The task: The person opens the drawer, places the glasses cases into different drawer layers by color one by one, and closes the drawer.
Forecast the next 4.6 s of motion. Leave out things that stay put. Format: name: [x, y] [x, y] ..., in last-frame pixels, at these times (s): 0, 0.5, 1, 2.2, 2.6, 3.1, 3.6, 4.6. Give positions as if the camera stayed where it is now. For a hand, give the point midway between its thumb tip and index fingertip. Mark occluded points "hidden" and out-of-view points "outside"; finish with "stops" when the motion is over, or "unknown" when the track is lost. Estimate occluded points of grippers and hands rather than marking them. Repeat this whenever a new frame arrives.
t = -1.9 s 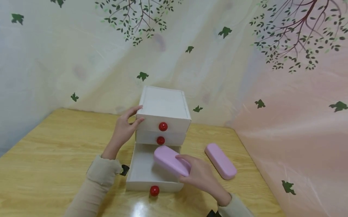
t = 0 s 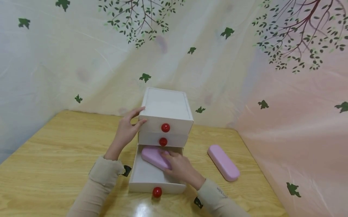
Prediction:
right hand: [162, 161] [164, 157] [165, 155] [170, 154] [174, 155] [181, 155] [193, 152] [219, 159]

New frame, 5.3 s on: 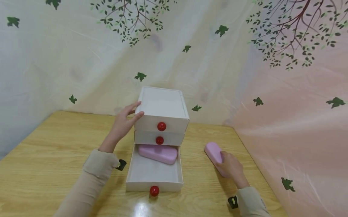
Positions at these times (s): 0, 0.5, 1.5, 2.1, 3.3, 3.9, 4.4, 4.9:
pink glasses case: [218, 159] [218, 160] [213, 158] [205, 156] [177, 161] [166, 163] [159, 163] [155, 163]
right hand: [220, 158] [220, 158] [216, 158] [209, 159] [183, 166] [172, 166] [165, 165] [159, 165]

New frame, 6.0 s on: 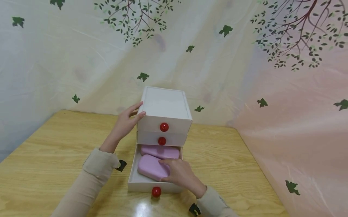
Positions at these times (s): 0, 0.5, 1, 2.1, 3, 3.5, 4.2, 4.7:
right hand: [160, 172] [161, 172] [161, 172] [164, 169] [170, 171] [167, 182] [162, 196] [159, 199]

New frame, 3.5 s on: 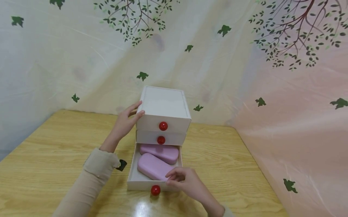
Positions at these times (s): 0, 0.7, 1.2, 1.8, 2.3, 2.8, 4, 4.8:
white drawer with red knob: [156, 184] [156, 184] [156, 184] [156, 184] [156, 183] [156, 183] [156, 173] [157, 167]
right hand: [167, 180] [161, 194] [159, 197] [157, 192] [155, 191] [155, 192] [156, 179] [157, 174]

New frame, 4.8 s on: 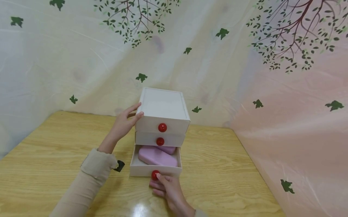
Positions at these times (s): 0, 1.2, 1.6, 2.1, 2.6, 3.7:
white drawer with red knob: [156, 169] [156, 159] [156, 156] [156, 154] [157, 151] [157, 149]
right hand: [155, 175] [156, 164] [157, 161] [157, 159] [157, 155] [158, 153]

